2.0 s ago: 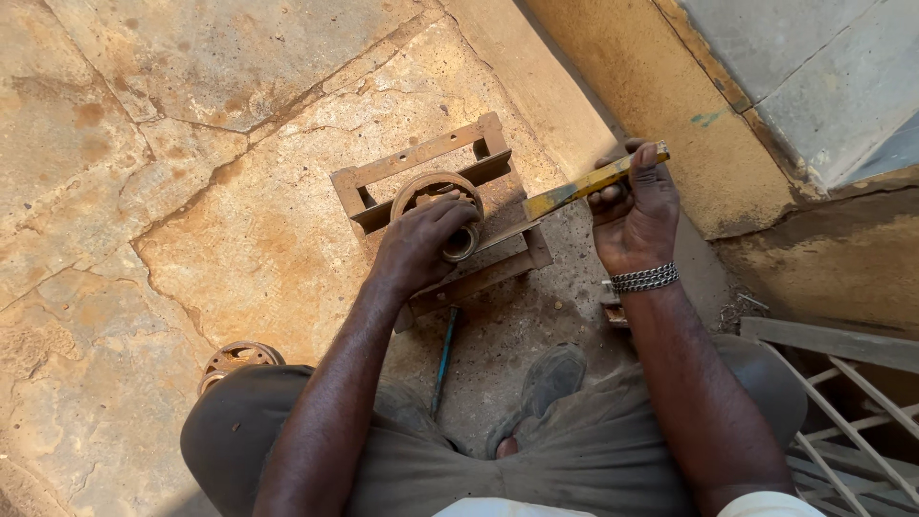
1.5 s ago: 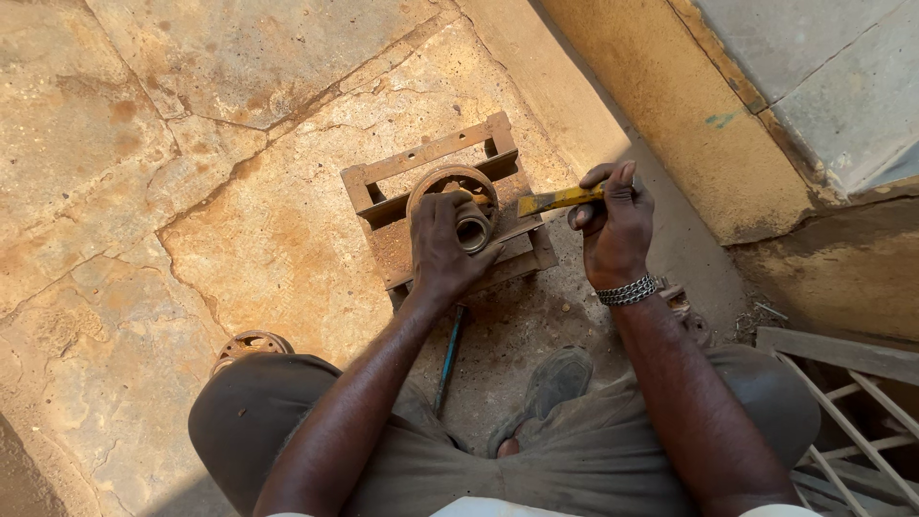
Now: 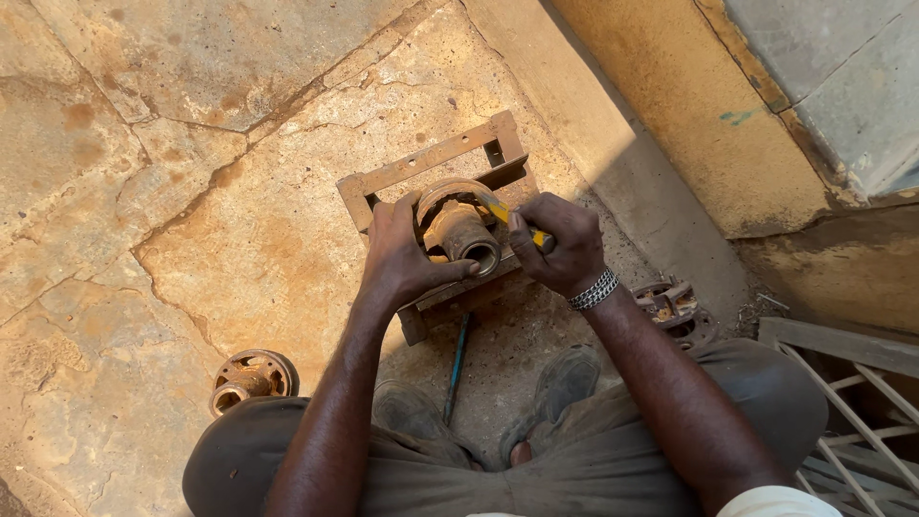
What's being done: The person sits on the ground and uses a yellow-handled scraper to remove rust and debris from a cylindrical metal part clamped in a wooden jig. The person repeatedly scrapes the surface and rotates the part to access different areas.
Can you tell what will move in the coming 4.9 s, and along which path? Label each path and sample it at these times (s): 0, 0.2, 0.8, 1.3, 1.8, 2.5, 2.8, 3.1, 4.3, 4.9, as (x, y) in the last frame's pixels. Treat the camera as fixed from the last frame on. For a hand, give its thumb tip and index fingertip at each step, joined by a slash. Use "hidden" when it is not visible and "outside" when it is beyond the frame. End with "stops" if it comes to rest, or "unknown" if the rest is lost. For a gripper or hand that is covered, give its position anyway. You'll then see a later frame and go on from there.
yellow metal scraper: (511, 220) (524, 214) (518, 227) (504, 230) (498, 231) (517, 223) (515, 227) (530, 223) stops
right hand: (518, 208)/(523, 217) (522, 210)/(528, 218) (514, 229)/(523, 233) (509, 228)/(521, 231) (513, 235)/(521, 232) (517, 217)/(529, 223) (521, 222)/(535, 228) (530, 215)/(541, 222) (534, 205)/(543, 219) (534, 217)/(550, 228)

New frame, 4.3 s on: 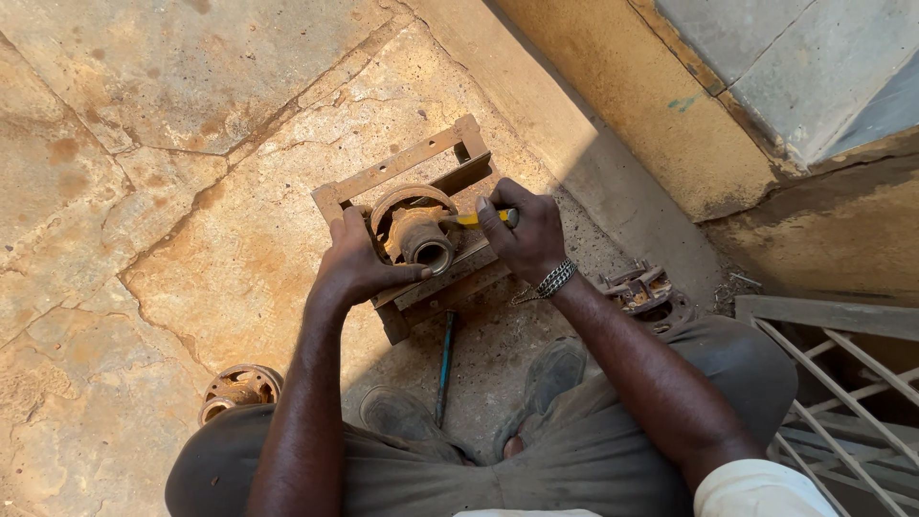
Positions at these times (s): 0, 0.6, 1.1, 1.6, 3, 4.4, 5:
yellow metal scraper: (477, 220) (478, 225) (461, 220) (452, 217) (457, 218) (466, 223) (472, 228)
left hand: (430, 275)/(372, 215) (427, 277)/(369, 216) (429, 275)/(370, 217) (437, 263)/(373, 194) (435, 279)/(404, 198) (433, 273)/(419, 215) (409, 252)/(423, 206)
right hand: (478, 202)/(490, 215) (480, 214)/(498, 223) (471, 217)/(485, 222) (451, 216)/(469, 221) (467, 214)/(487, 218) (468, 207)/(488, 216) (476, 214)/(497, 218)

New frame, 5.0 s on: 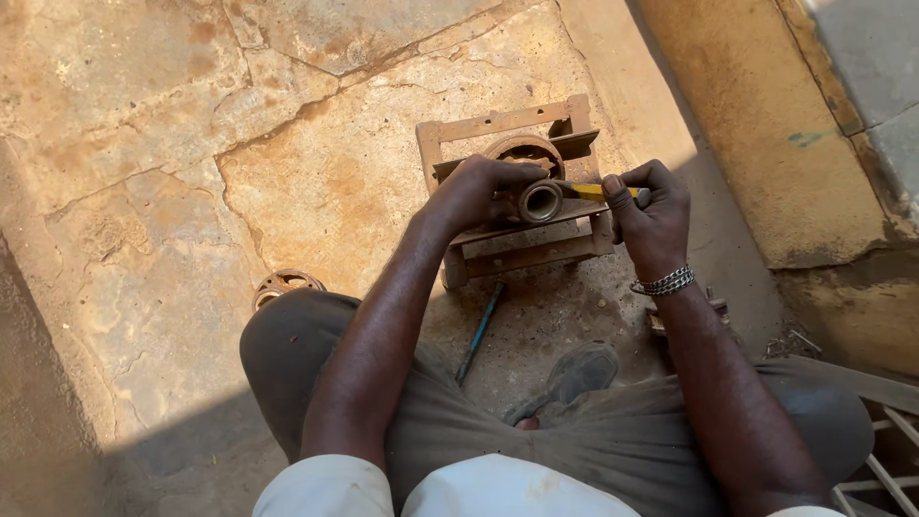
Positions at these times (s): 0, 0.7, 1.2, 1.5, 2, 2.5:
yellow metal scraper: (596, 191) (607, 183) (606, 171) (582, 187) (583, 178) (576, 178)
left hand: (517, 208)/(546, 166) (530, 208)/(536, 169) (528, 175)/(516, 141) (503, 172)/(509, 144) (493, 167)/(506, 145) (488, 172)/(506, 146)
right hand: (609, 177)/(621, 188) (659, 161)/(647, 180) (625, 165)/(623, 169) (581, 173)/(593, 178) (574, 187)/(592, 164) (570, 188)/(581, 171)

